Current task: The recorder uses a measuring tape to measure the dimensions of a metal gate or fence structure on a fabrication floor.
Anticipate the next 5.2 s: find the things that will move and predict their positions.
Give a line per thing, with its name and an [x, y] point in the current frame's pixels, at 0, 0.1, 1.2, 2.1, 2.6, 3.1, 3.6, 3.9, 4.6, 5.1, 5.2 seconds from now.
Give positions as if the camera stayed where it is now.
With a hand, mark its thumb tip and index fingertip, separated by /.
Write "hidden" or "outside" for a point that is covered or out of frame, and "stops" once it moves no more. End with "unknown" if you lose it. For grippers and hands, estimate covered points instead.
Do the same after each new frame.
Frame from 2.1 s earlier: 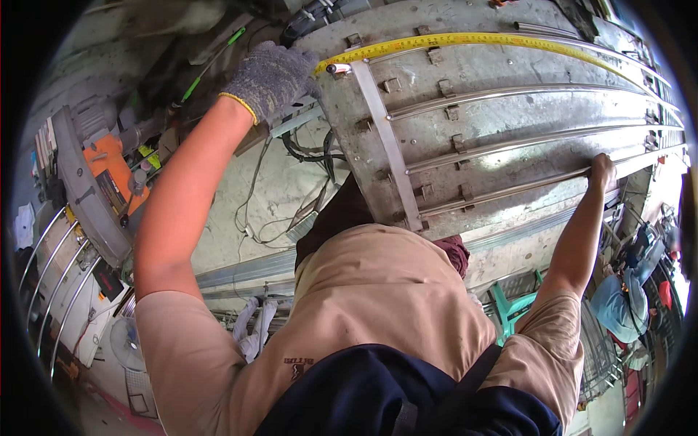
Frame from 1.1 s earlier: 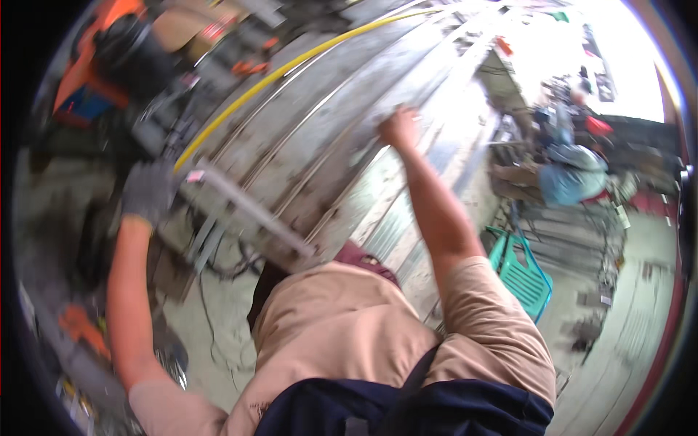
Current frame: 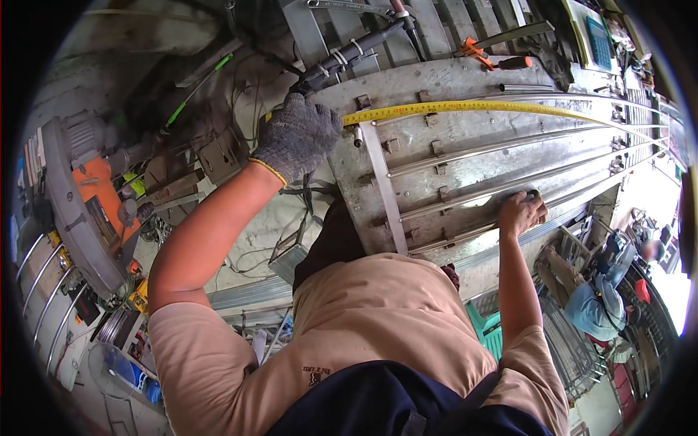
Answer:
yellow tape measure: [464, 106] [460, 106] [476, 104] [474, 106] [470, 107] [481, 104] [468, 110] [459, 119] [428, 102] [481, 100] [481, 97]
white and red marker pen: [358, 135] [358, 135] hidden [383, 120] [371, 124] [370, 122] [370, 122] [380, 107] [412, 60] [430, 82] [430, 82]
left hand: [321, 127]/[319, 123] [320, 128]/[319, 123] [329, 123]/[325, 125] [328, 122]/[325, 121] [329, 124]/[324, 126] [323, 121]/[324, 118] [328, 120]/[326, 120] [334, 123]/[330, 122] [326, 117]/[336, 107] [325, 117]/[325, 108] [328, 117]/[322, 109]
right hand: [524, 192]/[538, 193] [523, 193]/[538, 194] [354, 137]/[347, 115] [371, 128]/[376, 118] [359, 130]/[353, 125] [371, 150]/[395, 92] [373, 147]/[396, 93] [374, 140]/[393, 90] [417, 64]/[419, 54] [506, 122]/[509, 114] [546, 143]/[550, 137]

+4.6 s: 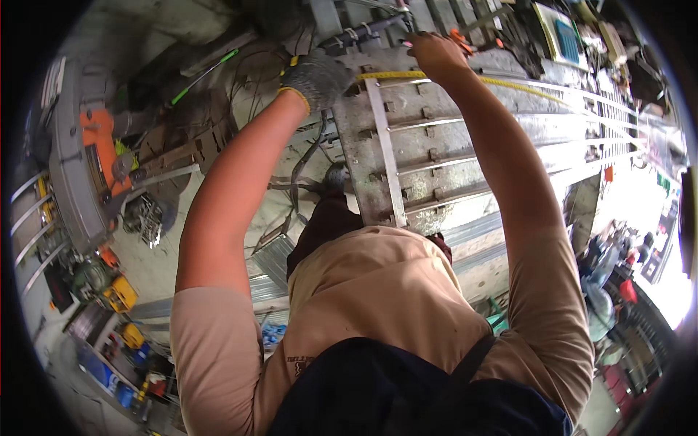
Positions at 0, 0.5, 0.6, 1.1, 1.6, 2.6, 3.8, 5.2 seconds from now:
yellow tape measure: [420, 75] [464, 78] [464, 76] [471, 80] [465, 82] [485, 84] [468, 89] [437, 92]
white and red marker pen: [408, 44] [423, 61] stops
left hand: [334, 82]/[342, 77] [333, 82]/[333, 76] [336, 82]/[331, 77] [335, 85]/[333, 81] [340, 86]/[342, 76] [343, 84]/[367, 61] [351, 88]/[354, 74] [347, 92]/[348, 84]
right hand: [412, 45]/[414, 39] [485, 92]/[487, 86] [521, 117]/[525, 113] [507, 107]/[509, 118] [492, 81]/[488, 88] [493, 82]/[486, 89] [556, 143]/[556, 156] [572, 169]/[571, 171]

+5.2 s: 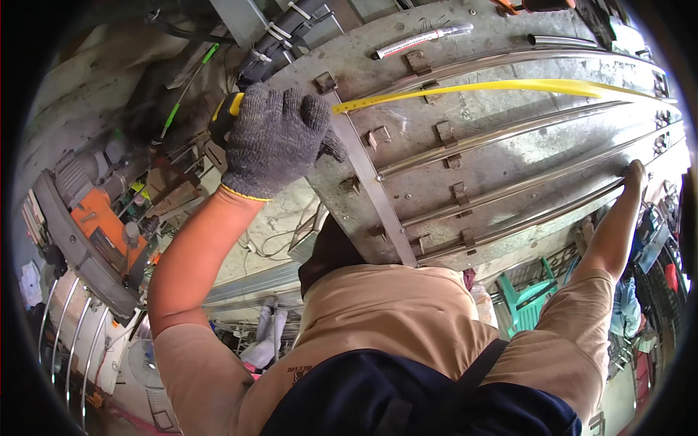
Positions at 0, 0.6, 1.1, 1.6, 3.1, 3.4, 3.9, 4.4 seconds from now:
yellow tape measure: [458, 88] [509, 63] [519, 210] [527, 280] [623, 273] [650, 257] [657, 236] [672, 232]
left hand: [309, 122]/[303, 113] [308, 119]/[306, 106] [360, 247]/[363, 225] [460, 327]/[454, 314] [582, 300]/[573, 278] [622, 276]/[614, 258] [649, 233]/[647, 214] [664, 205]/[662, 192]
right hand: [638, 156]/[636, 156] [601, 184]/[598, 192] [562, 252]/[549, 225] [571, 227]/[561, 230] [621, 247]/[618, 244] [645, 245]/[641, 237] [657, 229]/[655, 227] [680, 233]/[676, 232]

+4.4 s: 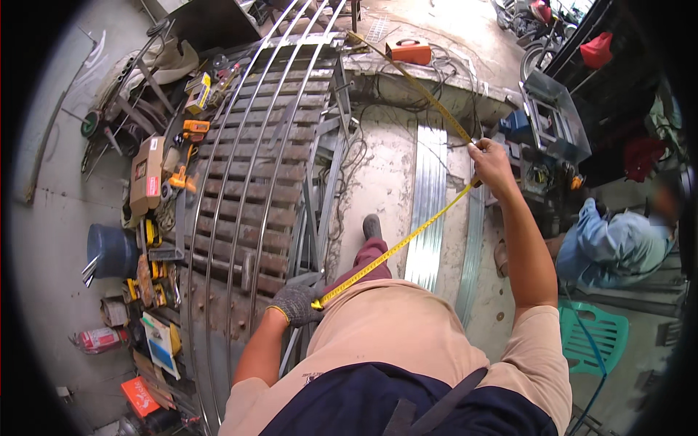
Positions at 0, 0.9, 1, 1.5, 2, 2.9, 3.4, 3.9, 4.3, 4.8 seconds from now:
yellow tape measure: [442, 211] [438, 34] [429, 34] [363, 28] outside [366, 19] [347, 24] [333, 18] [319, 19] [312, 21]
left hand: [326, 317]/[323, 299] [373, 62]/[370, 64] [363, 51]/[359, 54] [263, 50]/[263, 46] [294, 52]/[290, 49] [316, 46]/[307, 47] [292, 46]/[281, 50] [284, 43]/[270, 42] [271, 67]/[261, 66] [266, 69]/[255, 66]
right hand: [468, 146]/[470, 155] [469, 26]/[474, 28] [458, 34]/[464, 37] [458, 28]/[459, 26] outside [368, 0]/[368, 4] outside/[353, 2] [342, 0]/[342, 5] [335, 5]/[335, 12] [336, 2]/[334, 7]

